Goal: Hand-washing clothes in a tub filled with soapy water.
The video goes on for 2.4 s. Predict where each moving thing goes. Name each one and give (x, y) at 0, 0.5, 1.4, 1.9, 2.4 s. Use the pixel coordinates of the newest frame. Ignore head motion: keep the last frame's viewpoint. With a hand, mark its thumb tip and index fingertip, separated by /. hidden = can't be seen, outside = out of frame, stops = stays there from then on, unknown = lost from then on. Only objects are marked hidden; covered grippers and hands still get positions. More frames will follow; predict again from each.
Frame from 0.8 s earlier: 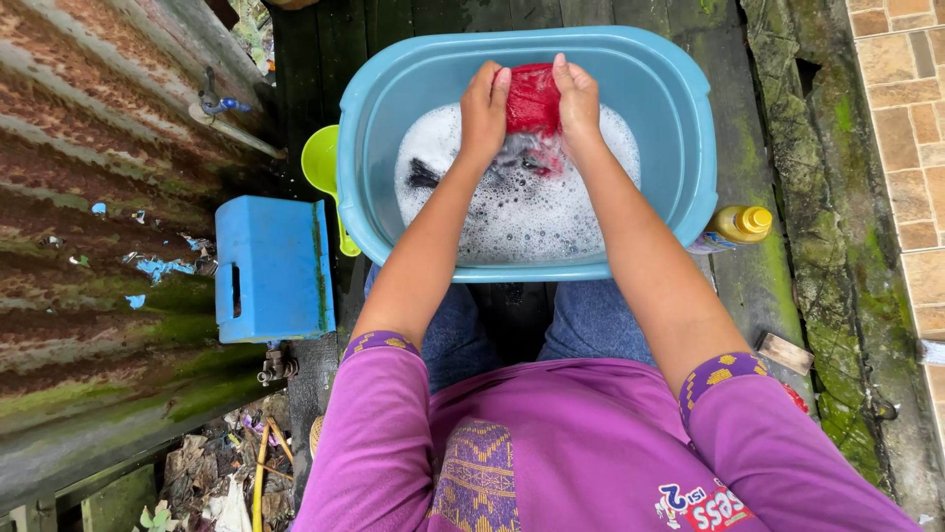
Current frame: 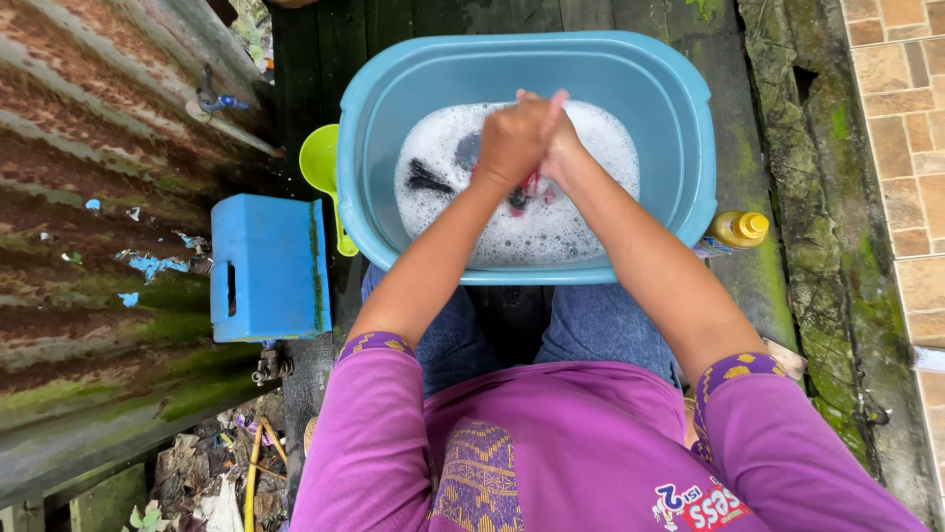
wet red garment: (532, 174) (525, 153) (532, 149) (547, 128) (522, 118)
left hand: (569, 106)/(555, 117) (530, 76)/(518, 106) (529, 75)/(518, 102) (562, 110)/(550, 110) (516, 77)/(510, 95)
right hand: (550, 83)/(517, 94) (523, 84)/(515, 104) (530, 91)/(527, 110) (554, 56)/(553, 103) (520, 123)/(531, 132)

